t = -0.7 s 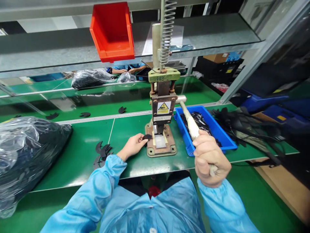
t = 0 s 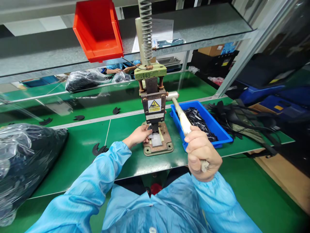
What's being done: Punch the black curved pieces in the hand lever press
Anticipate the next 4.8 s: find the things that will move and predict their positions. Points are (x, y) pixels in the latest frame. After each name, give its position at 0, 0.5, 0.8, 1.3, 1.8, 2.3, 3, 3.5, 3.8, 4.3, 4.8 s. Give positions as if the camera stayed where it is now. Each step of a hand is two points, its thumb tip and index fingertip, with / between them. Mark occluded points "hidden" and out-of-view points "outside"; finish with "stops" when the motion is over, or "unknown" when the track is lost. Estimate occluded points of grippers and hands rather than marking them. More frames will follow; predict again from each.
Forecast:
black curved piece: (96, 150) (96, 150) (96, 150) (92, 147) (88, 140) (133, 140) (134, 143) (134, 140) (134, 145) (147, 130) (148, 133)
left hand: (155, 131)/(149, 132) (157, 130)/(152, 133) (150, 150)/(152, 147) (96, 149)/(98, 144) (87, 135)/(87, 139) (131, 143)/(134, 142) (136, 146)/(136, 141) (135, 142)/(133, 143) (135, 146)/(132, 149) (150, 132)/(148, 133) (152, 133)/(148, 136)

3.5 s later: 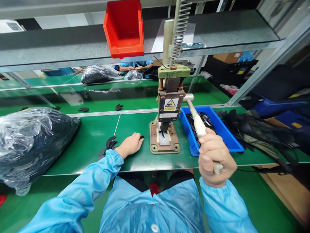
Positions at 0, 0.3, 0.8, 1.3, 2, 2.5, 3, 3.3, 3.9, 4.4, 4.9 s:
tape-wrapped press lever: (199, 125) (199, 126) (199, 125) (199, 125) (204, 117) (225, 87) stops
black curved piece: (162, 131) (162, 131) (162, 131) (162, 131) (162, 132) (152, 143) (157, 158) (155, 156) (152, 159) (153, 159) (151, 161)
black curved piece: (142, 137) (142, 141) (156, 129) (156, 132) (158, 132) (148, 147) (151, 156) (151, 155) (149, 154) (151, 156) (148, 158)
left hand: (142, 139)/(140, 140) (143, 143)/(139, 145) (159, 131)/(156, 132) (161, 132)/(156, 135) (163, 129)/(154, 136) (147, 143)/(145, 153) (150, 153)/(151, 163) (149, 150)/(150, 161) (145, 152)/(138, 159) (148, 153)/(140, 162) (148, 154)/(148, 157)

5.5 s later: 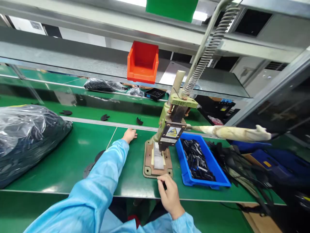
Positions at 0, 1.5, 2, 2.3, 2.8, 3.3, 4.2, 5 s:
small black strip: hidden hidden hidden (141, 184) (140, 192) (141, 193) (141, 192) (149, 162)
left hand: (138, 128)/(137, 129) (141, 145)/(141, 144) (149, 190)/(152, 176) (146, 188)/(146, 179) (138, 194)/(140, 189) (138, 195)/(140, 191) (137, 197)/(140, 192) (150, 160)/(147, 160)

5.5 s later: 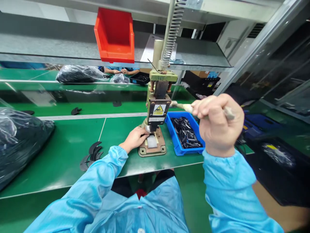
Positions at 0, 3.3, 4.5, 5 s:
black curved piece: (94, 146) (130, 134) (128, 136) (128, 136)
left hand: (148, 135)/(149, 136) (139, 136)/(137, 135) stops

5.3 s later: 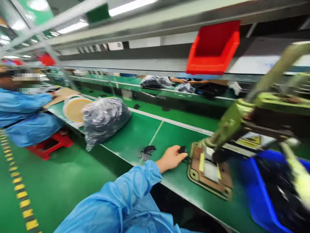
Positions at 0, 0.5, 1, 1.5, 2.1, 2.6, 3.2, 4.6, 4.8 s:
black curved piece: (183, 151) (187, 157) (191, 158) (205, 159) (207, 162) (207, 162) (212, 165) stops
black curved piece: (150, 149) (150, 149) (150, 149) hidden hidden hidden hidden (180, 147) (197, 153)
left hand: (190, 156)/(186, 156) (193, 160)/(187, 160) (196, 159)/(189, 161) (212, 162)/(202, 162) (213, 164)/(206, 165) (212, 164)/(206, 166) (187, 139)/(186, 146) (183, 149)/(176, 150) (202, 158)/(195, 156)

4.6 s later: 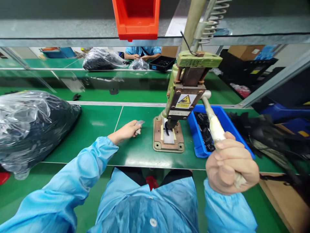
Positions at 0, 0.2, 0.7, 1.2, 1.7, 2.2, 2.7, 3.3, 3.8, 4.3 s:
tape-wrapped press lever: (216, 129) (216, 129) (216, 130) (216, 128) (216, 129) (216, 130) (216, 131) (239, 121) (275, 84) (275, 84)
black curved piece: (167, 129) (167, 129) (167, 129) (167, 129) (167, 129) (167, 129) (167, 129) (167, 129) (158, 146) (161, 160)
black curved piece: (139, 125) (155, 124) (160, 127) (161, 128) (160, 129) (160, 128) (160, 128) (162, 129) (152, 143) (155, 151)
left hand: (144, 125)/(139, 129) (160, 127)/(155, 127) (165, 127)/(161, 130) (166, 129)/(163, 130) (166, 129)/(162, 132) (164, 127)/(161, 131) (165, 129)/(162, 131) (165, 127)/(160, 132) (156, 140)/(154, 148) (161, 151)/(158, 160)
right hand: (220, 163)/(222, 167) (220, 162)/(221, 167) (221, 163)/(223, 168) (222, 163)/(225, 169) (219, 161)/(224, 168) (225, 163)/(224, 170) (227, 163)/(224, 171) (262, 146)/(274, 137) (175, 144)/(179, 136) (158, 156)/(161, 154)

